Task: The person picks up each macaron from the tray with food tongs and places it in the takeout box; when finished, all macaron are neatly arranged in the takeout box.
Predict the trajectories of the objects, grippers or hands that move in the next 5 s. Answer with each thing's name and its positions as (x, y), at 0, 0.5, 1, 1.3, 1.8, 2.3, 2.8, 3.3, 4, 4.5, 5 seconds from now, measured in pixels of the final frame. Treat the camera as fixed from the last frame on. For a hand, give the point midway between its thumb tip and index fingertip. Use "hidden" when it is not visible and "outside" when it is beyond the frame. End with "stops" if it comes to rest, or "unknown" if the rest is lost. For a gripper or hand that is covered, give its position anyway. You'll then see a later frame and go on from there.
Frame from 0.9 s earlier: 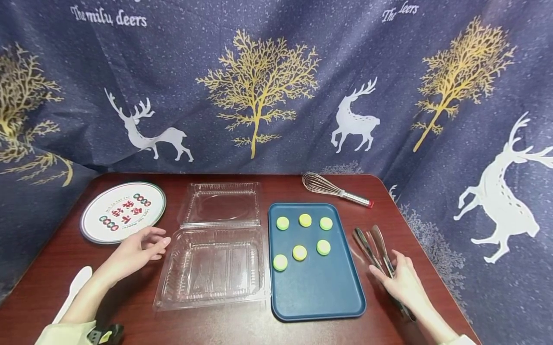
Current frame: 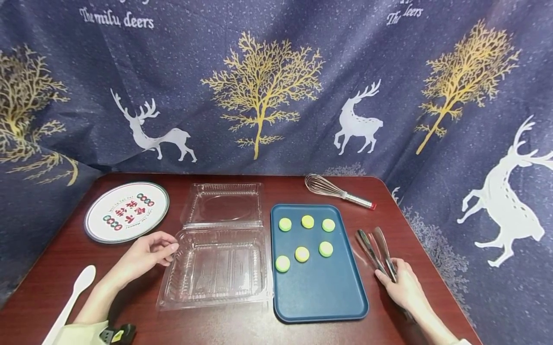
metal food tongs: (385, 266) (384, 257) (370, 239) (361, 238) (355, 240) (356, 240) (353, 237) (338, 225) (281, 224) (246, 237) (230, 250)
green macaron: (328, 225) (328, 225) (328, 225) (328, 225) (328, 225) (329, 225) (327, 222) (312, 211) (252, 214) (216, 232) (202, 249)
right hand: (385, 266) (384, 258) (369, 241) (361, 242) (357, 244) (356, 245) (355, 241) (340, 231) (283, 230) (249, 242) (235, 254)

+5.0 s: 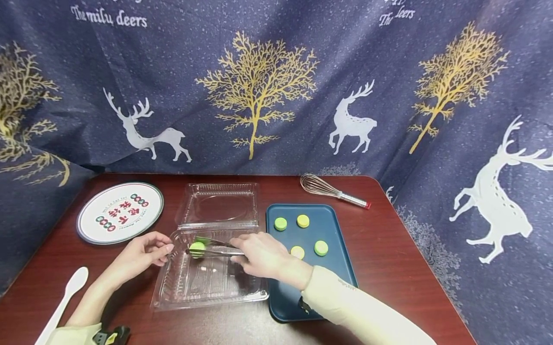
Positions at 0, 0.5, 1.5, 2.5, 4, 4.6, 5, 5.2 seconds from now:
metal food tongs: (225, 249) (219, 252) (220, 251) (300, 216) (326, 234) (327, 234) (325, 228) (320, 225)
yellow macaron: (302, 220) (302, 220) (302, 220) (302, 220) (302, 220) (303, 221) (301, 216) (294, 212)
right hand: (230, 254) (227, 257) (228, 255) (302, 225) (330, 237) (332, 237) (329, 233) (322, 230)

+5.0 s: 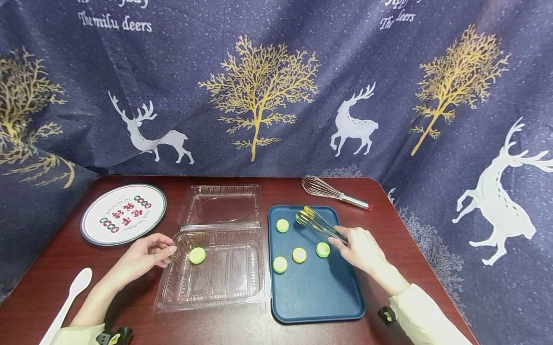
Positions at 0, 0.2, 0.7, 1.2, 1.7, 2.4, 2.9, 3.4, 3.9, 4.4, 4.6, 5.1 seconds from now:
metal food tongs: (327, 229) (321, 226) (290, 227) (257, 242) (249, 250) (245, 252) (244, 253) (248, 250) (277, 234) (327, 240) (341, 250) (350, 263)
yellow macaron: (302, 218) (295, 214) (260, 218) (229, 236) (223, 249) stops
right hand: (331, 234) (324, 231) (294, 238) (264, 247) (255, 255) (256, 260) (255, 260) (255, 254) (283, 243) (331, 252) (343, 258) (353, 271)

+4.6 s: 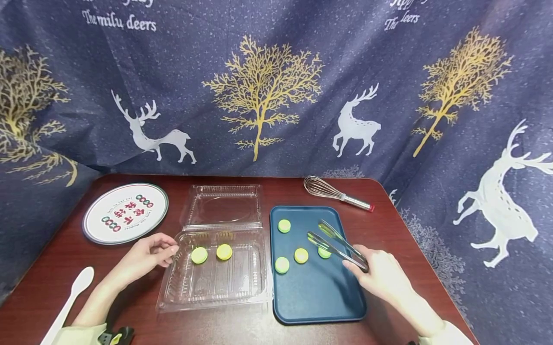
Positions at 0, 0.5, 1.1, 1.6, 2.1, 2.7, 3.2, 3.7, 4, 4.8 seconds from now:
metal food tongs: (344, 251) (352, 264) (353, 265) (352, 266) (350, 261) (327, 248) (296, 245) (274, 247) (270, 249) (261, 250)
green macaron: (325, 251) (325, 251) (324, 250) (325, 251) (321, 246) (297, 236) (267, 235) (248, 244) (245, 247) (243, 249)
right hand: (345, 259) (355, 272) (356, 274) (356, 273) (354, 267) (331, 255) (302, 252) (282, 253) (278, 254) (273, 257)

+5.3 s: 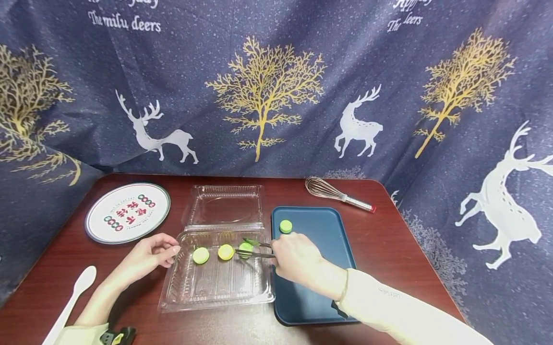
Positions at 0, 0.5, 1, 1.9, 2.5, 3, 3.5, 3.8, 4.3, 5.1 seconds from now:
metal food tongs: (263, 250) (263, 251) (272, 243) (307, 227) (308, 234) (308, 234) (309, 235) (310, 234) (308, 227) (271, 233)
green macaron: (286, 226) (286, 226) (286, 226) (286, 226) (286, 226) (286, 226) (286, 226) (287, 225) (284, 218) (242, 227)
right hand: (276, 259) (278, 259) (281, 250) (312, 235) (312, 240) (311, 240) (312, 240) (312, 238) (310, 231) (276, 239)

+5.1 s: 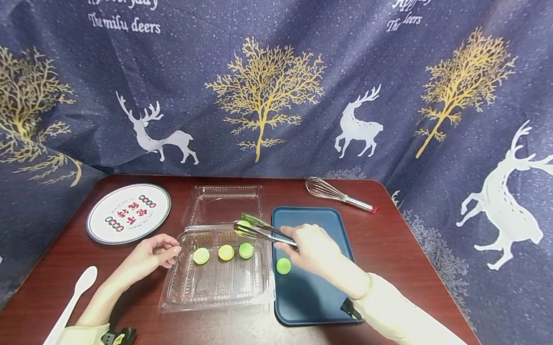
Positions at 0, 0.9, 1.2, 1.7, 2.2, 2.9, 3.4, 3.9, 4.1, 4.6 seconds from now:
metal food tongs: (270, 233) (233, 272) (229, 274) (224, 276) (224, 276) (230, 267) (262, 250) (309, 252) (319, 258) (331, 265)
green macaron: (242, 227) (206, 274) (203, 278) (198, 281) stops
right hand: (276, 239) (238, 275) (237, 279) (234, 283) (232, 282) (238, 272) (269, 254) (311, 258) (321, 264) (333, 275)

